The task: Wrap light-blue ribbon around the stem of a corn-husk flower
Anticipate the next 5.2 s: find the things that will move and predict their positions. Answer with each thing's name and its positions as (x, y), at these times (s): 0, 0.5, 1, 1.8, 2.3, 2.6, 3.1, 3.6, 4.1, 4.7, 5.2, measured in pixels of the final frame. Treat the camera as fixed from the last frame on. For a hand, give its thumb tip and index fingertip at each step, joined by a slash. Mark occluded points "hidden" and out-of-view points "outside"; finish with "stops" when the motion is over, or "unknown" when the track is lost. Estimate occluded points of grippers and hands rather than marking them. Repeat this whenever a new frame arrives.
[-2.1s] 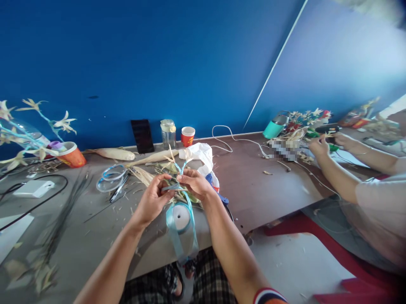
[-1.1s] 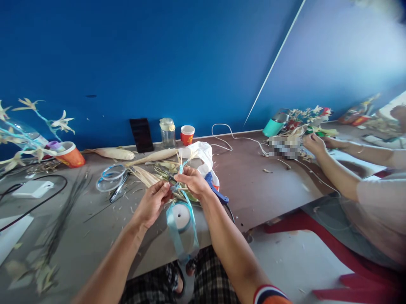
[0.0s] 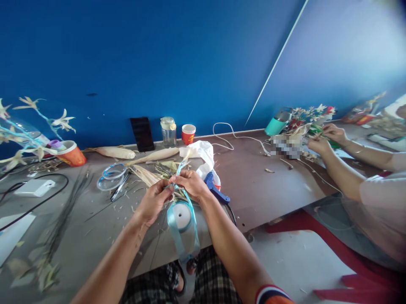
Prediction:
right hand: (170, 178)/(176, 183) (167, 178)/(179, 184) (168, 177)/(175, 182) (177, 173)/(180, 175) (181, 168)/(186, 172) (180, 171)/(180, 173) (179, 170)/(186, 174) (176, 174)/(175, 177) (176, 171)/(182, 175) (174, 174)/(171, 177) (173, 171)/(180, 178)

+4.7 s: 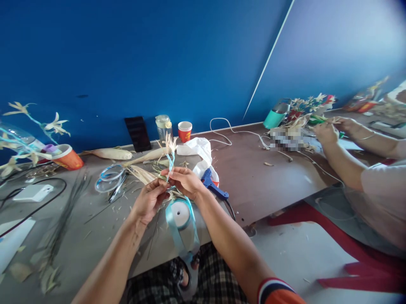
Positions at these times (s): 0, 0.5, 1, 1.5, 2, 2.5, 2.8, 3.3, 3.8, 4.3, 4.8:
corn-husk flower with blue-wrapped stem: (171, 166) (175, 167) (168, 166) (175, 165) (166, 164) (168, 163) (173, 163) (173, 164) (173, 165) (163, 162) (140, 157)
light-blue ribbon trailing from its spool: (188, 203) (189, 202) (189, 202) (189, 202) (189, 203) (189, 202) (189, 202) (189, 202) (190, 201) (185, 194) (179, 195)
left hand: (170, 185)/(165, 188) (174, 185)/(171, 190) (169, 184)/(166, 187) (172, 185)/(171, 190) (167, 182)/(166, 185) (168, 182)/(167, 187) (171, 184)/(168, 191) (170, 184)/(168, 191) (174, 185)/(171, 189) (165, 180)/(162, 184) (147, 175)/(146, 181)
right hand: (168, 173)/(167, 176) (168, 170)/(176, 176) (167, 175)/(167, 179) (166, 171)/(175, 176) (167, 172)/(164, 176) (166, 174)/(163, 175) (171, 169)/(170, 171) (173, 168)/(175, 168) (174, 167)/(177, 172) (177, 164)/(176, 164) (189, 159)/(189, 155)

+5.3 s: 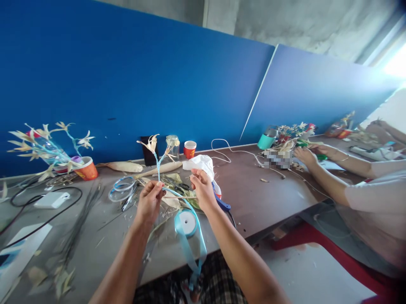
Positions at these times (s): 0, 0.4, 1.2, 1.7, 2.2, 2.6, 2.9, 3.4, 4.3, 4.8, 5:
corn-husk flower with blue-wrapped stem: (159, 166) (160, 166) (164, 167) (169, 169) (182, 171) (185, 171) (186, 172) (186, 173) (183, 175) stops
light-blue ribbon trailing from its spool: (186, 202) (186, 202) (192, 209) (195, 208) (193, 202) (195, 202) stops
left hand: (163, 183)/(162, 186) (165, 183)/(164, 187) (168, 184)/(166, 188) (172, 185)/(171, 190) (178, 188)/(177, 192) (175, 185)/(177, 184) (176, 187)/(179, 188) (180, 192)/(180, 193) (185, 194)/(187, 198) (182, 191)/(182, 191) (182, 192)/(182, 191)
right hand: (192, 175)/(192, 171) (187, 181)/(186, 176) (175, 184)/(169, 181) (175, 179)/(171, 178) (177, 173)/(183, 180) (181, 170)/(186, 178) (184, 172)/(184, 177) (185, 175)/(183, 180) (183, 179)/(183, 187) stops

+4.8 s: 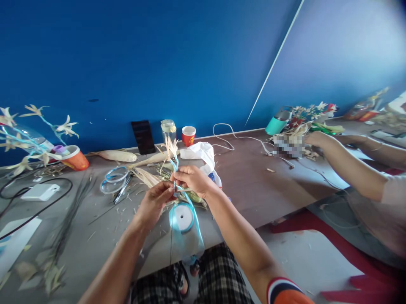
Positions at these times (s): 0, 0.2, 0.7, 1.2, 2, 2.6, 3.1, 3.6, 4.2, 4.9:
corn-husk flower with blue-wrapped stem: (175, 168) (174, 168) (173, 170) (174, 169) (177, 171) (174, 174) (170, 176) (168, 176) (164, 179) (158, 180)
light-blue ribbon trailing from its spool: (190, 203) (190, 203) (190, 203) (190, 204) (190, 204) (190, 204) (189, 206) (188, 206) (187, 207) (183, 223)
left hand: (174, 188)/(174, 187) (174, 189)/(175, 187) (175, 190)/(175, 189) (174, 187)/(173, 191) (179, 194)/(178, 195) (172, 187)/(173, 187) (171, 192)/(173, 190) (170, 190)/(171, 185) (164, 185)/(164, 182) (162, 184)/(162, 182)
right hand: (172, 174)/(172, 181) (172, 174)/(172, 184) (167, 179)/(170, 186) (171, 172)/(171, 180) (173, 177)/(175, 183) (169, 179)/(171, 185) (167, 181)/(167, 188) (165, 182)/(163, 187) (161, 188)/(168, 192) (159, 190)/(163, 192)

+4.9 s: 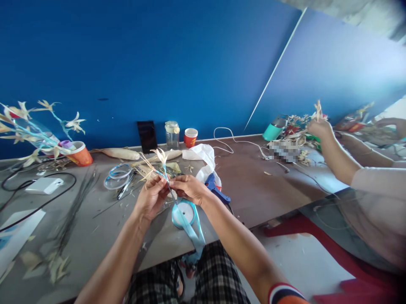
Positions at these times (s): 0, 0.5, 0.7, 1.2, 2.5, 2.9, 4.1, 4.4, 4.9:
corn-husk flower with blue-wrapped stem: (165, 176) (164, 174) (163, 174) (164, 175) (148, 162) (104, 143) (78, 143) (72, 143) (135, 160)
light-blue ribbon trailing from its spool: (188, 216) (187, 218) (189, 217) (191, 216) (197, 209) (185, 191) (180, 189) (179, 183) (186, 174)
left hand: (169, 180)/(168, 178) (168, 177)/(168, 177) (169, 177)/(168, 179) (170, 178)/(167, 183) (157, 167)/(153, 171) (120, 146)/(117, 150) (101, 147)/(98, 150) (95, 144)/(81, 148) (143, 164)/(137, 166)
right hand: (166, 184)/(169, 187) (176, 201)/(170, 196) (180, 199)/(176, 201) (179, 192)/(175, 190) (186, 199)/(183, 193) (183, 186)/(180, 177) (182, 190)/(180, 193) (182, 183)/(180, 188) (192, 175)/(188, 159)

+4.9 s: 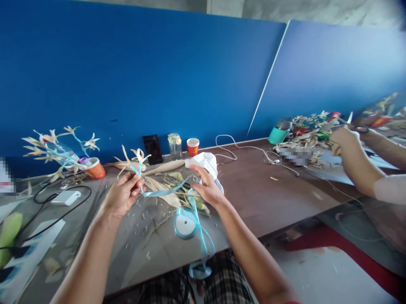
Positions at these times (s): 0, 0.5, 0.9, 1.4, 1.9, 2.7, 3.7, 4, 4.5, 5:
corn-husk flower with blue-wrapped stem: (138, 172) (145, 173) (104, 167) (136, 179) (156, 179) (157, 179) (164, 178) (165, 177) (170, 172) (169, 173)
light-blue ribbon trailing from its spool: (184, 183) (185, 222) (163, 197) (181, 178) (194, 221) (194, 224) (195, 225) (196, 225) (193, 217) (193, 217)
left hand: (144, 176)/(139, 178) (151, 176)/(147, 180) (118, 167)/(114, 171) (138, 182)/(134, 185) (160, 182)/(156, 186) (163, 183)/(159, 186) (166, 186)/(166, 182) (170, 190)/(169, 188) stops
right hand: (190, 184)/(186, 169) (154, 196)/(154, 198) (161, 204)/(163, 204) (191, 173)/(186, 175) (160, 202)/(154, 189) (162, 199)/(163, 198) (171, 192)/(172, 192) (172, 192)/(174, 192) (173, 183)/(180, 186) (170, 186)/(177, 188)

